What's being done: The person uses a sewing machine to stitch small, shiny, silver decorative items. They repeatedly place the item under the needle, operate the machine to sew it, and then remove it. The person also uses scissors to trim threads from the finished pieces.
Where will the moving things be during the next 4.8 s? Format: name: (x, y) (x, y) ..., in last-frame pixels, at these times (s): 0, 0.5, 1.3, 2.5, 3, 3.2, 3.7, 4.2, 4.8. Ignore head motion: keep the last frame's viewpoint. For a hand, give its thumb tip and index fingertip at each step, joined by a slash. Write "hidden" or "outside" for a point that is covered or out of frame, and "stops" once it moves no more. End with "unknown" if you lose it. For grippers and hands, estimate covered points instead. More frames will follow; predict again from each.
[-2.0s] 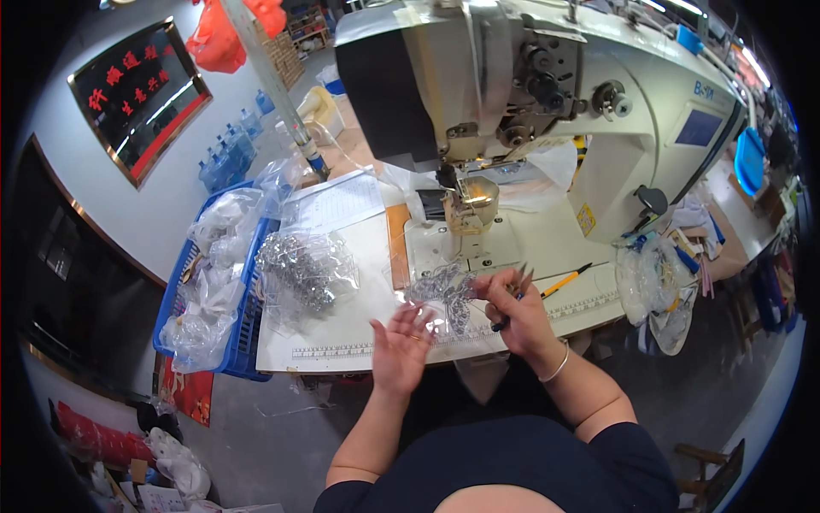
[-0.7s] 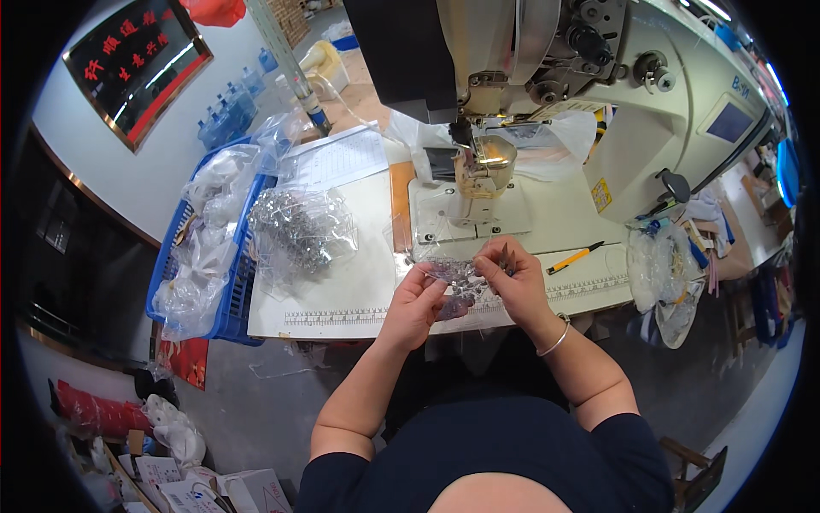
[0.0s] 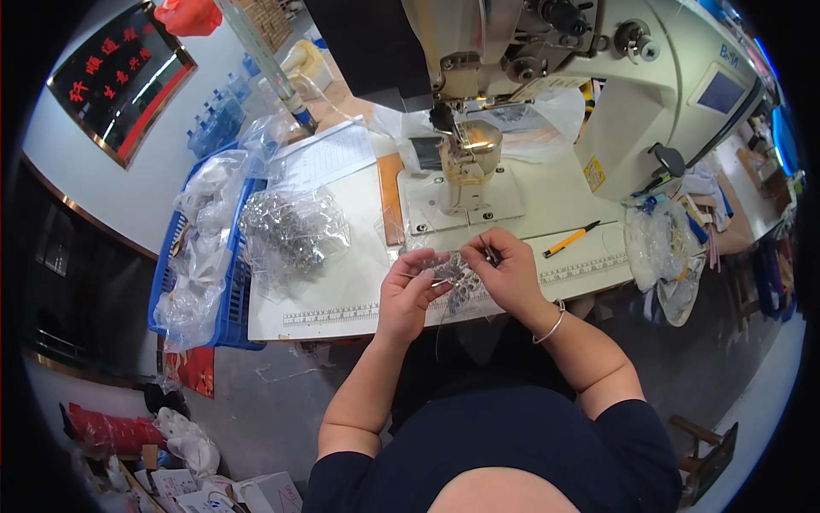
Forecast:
silver butterfly ornament on clear strap: (451, 273) (452, 278) (452, 280) (432, 257) (430, 258) (433, 256) (426, 257) (423, 258) (427, 251)
thread snips: (491, 254) (491, 254) (491, 256) (496, 242) (494, 243) (494, 243) (494, 243) (497, 249) (481, 276)
left hand: (430, 274)/(427, 250) (444, 275)/(431, 252) (451, 279)/(432, 253) (429, 303)/(410, 291) (440, 274)/(420, 242) (441, 271)/(426, 244) (433, 266)/(417, 247) (430, 266)/(415, 249) (435, 260)/(421, 246)
right hand: (466, 254)/(474, 251) (465, 255)/(473, 252) (464, 257)/(470, 257) (465, 241)/(467, 242) (462, 245)/(464, 244) (462, 245)/(466, 244) (463, 248)/(462, 244) (468, 251)/(470, 239) (450, 270)/(452, 259)

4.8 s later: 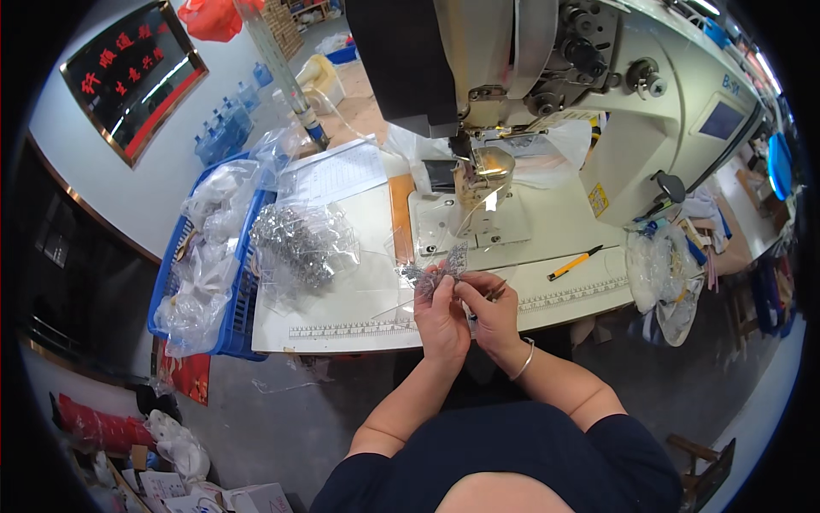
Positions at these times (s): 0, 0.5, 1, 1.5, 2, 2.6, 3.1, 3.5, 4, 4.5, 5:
silver butterfly ornament on clear strap: (437, 272) (447, 276) (497, 281) (536, 241) (479, 198) (471, 182) (512, 225) (478, 196) (472, 188) (475, 185) (469, 180)
thread snips: (488, 298) (497, 296) (548, 274) (583, 253) (530, 208) (519, 177) (555, 252) (524, 206) (517, 185) (520, 187) (518, 178)
left hand: (445, 280)/(431, 267) (465, 285)/(449, 265) (496, 275)/(500, 237) (542, 302)/(539, 230) (456, 192)/(463, 190) (451, 159)/(457, 155) (508, 224)/(504, 213) (460, 185)/(458, 185) (446, 161)/(454, 160) (451, 165)/(456, 152) (446, 163)/(453, 159)
right hand: (458, 290)/(461, 281) (474, 283)/(477, 286) (522, 272)/(528, 273) (558, 234)/(565, 240) (501, 192)/(508, 201) (491, 167)/(498, 173) (538, 228)/(540, 227) (498, 185)/(503, 199) (491, 172)/(496, 175) (492, 177)/(499, 178) (490, 170)/(496, 171)

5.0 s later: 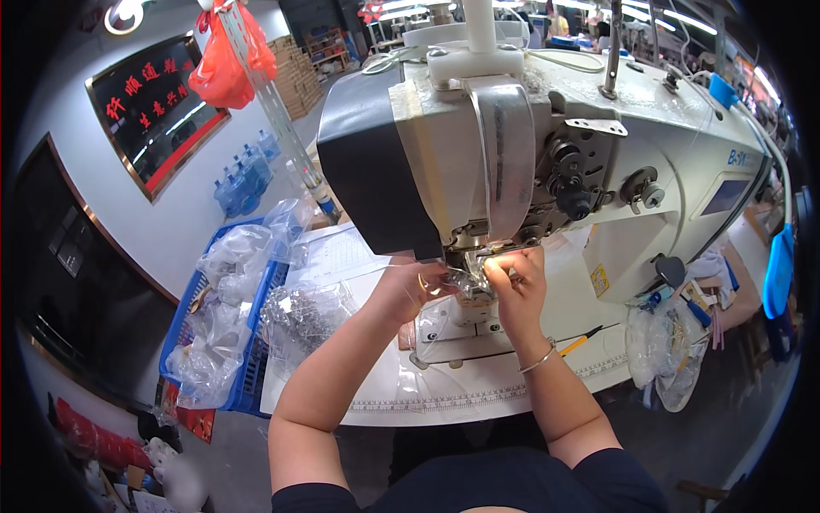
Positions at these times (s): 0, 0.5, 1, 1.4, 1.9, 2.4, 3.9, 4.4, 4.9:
silver butterfly ornament on clear strap: (466, 278) (470, 280) (467, 355) (456, 380) (461, 399) (465, 400) (483, 398) (461, 395) (453, 392)
thread snips: (514, 276) (515, 279) (566, 355) (597, 380) hidden hidden (514, 396) (525, 373) (532, 372)
left hand: (445, 261)/(452, 256) (448, 263)/(457, 255) (448, 360)/(449, 348) (447, 409)/(461, 405) (458, 426)/(466, 423) (458, 424)/(468, 423) (474, 431)/(458, 390) (429, 391)/(428, 372) (415, 390)/(422, 370)
right hand: (487, 268)/(493, 269) (489, 269)/(494, 270) (579, 322)/(565, 325) (604, 369)/(601, 343) (502, 409)/(491, 396) (500, 406)/(493, 397) (495, 413)/(481, 372) (563, 345)/(486, 352) (558, 342)/(498, 349)

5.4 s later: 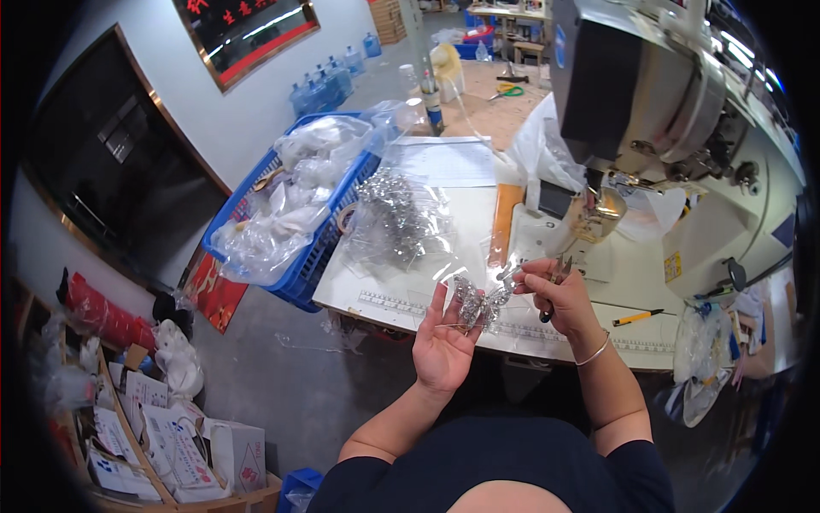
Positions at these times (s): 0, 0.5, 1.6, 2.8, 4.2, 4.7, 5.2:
silver butterfly ornament on clear strap: (483, 300) (458, 297) (459, 294) (368, 191) hidden hidden hidden
thread snips: (553, 289) (535, 274) (528, 291) hidden (621, 334) (639, 295) hidden
left hand: (428, 308)/(444, 281) (412, 306)/(421, 279) (444, 298)/(427, 276) (363, 205)/(351, 198) (345, 162)/(349, 155) (396, 224)/(400, 218) (496, 320)/(498, 315)
right hand: (530, 277)/(525, 269) (512, 269)/(506, 263) (506, 284)/(500, 270) (392, 135)/(407, 126) (622, 329)/(627, 320) (637, 296)/(639, 285) (622, 185)/(622, 177)

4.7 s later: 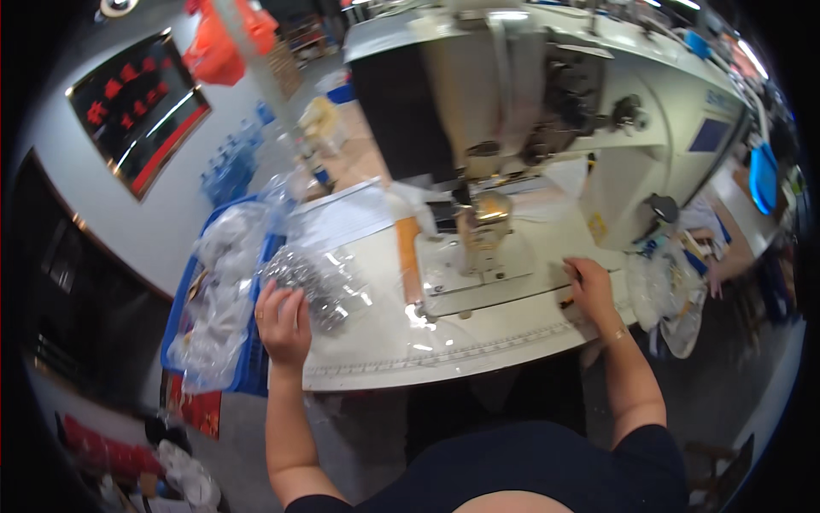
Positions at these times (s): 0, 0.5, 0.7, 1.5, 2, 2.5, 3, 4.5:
thread snips: (571, 271) hidden hidden hidden (604, 261) stops
white backing paper strip: hidden hidden hidden hidden (435, 293) (415, 291) (428, 342) (399, 310)
left hand: (306, 300)/(306, 294) (435, 351)/(433, 346) (440, 352)/(439, 346) (422, 320)/(402, 299) (416, 310)/(409, 291) (430, 331)/(420, 310) (422, 336)/(418, 327) (423, 343)/(421, 328)
right hand: (572, 271)/(570, 260) (525, 168)/(523, 161) (533, 168)/(529, 158) (556, 255)/(560, 227) (426, 288)/(434, 277) (418, 307)/(428, 302) (418, 321)/(426, 330) (429, 335)/(435, 346)

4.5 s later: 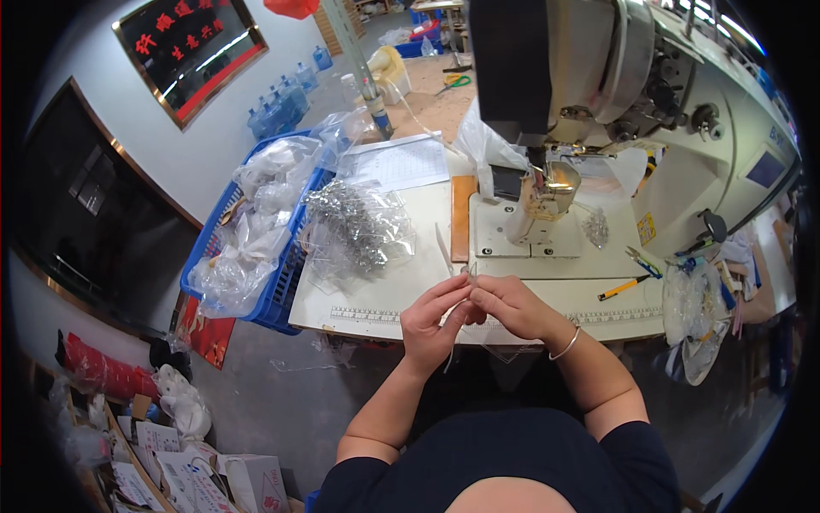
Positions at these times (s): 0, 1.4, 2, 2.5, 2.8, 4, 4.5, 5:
silver butterfly ornament: (596, 228) (596, 228) (596, 228) (599, 248) (600, 261) (518, 284) (514, 293) (510, 293)
clear plastic strap: (466, 289) (447, 273) (503, 301) (466, 299) (469, 302) (505, 298) (506, 302) (506, 309)
white backing paper strip: (447, 263) (582, 344) hidden hidden hidden hidden hidden hidden
left hand: (463, 301)/(465, 286) (432, 244)/(433, 245) (507, 328)/(513, 303) (485, 306)/(495, 290) (504, 314)/(512, 299) (501, 296)/(497, 288) (497, 289)/(497, 283) (496, 294)/(494, 290)
right hand: (474, 294)/(475, 307) (597, 358)/(588, 376) (528, 302)/(522, 309) (607, 243)/(604, 223) (591, 265)/(600, 247) (521, 285)/(516, 287) (513, 289)/(514, 289) (512, 296)/(511, 298)

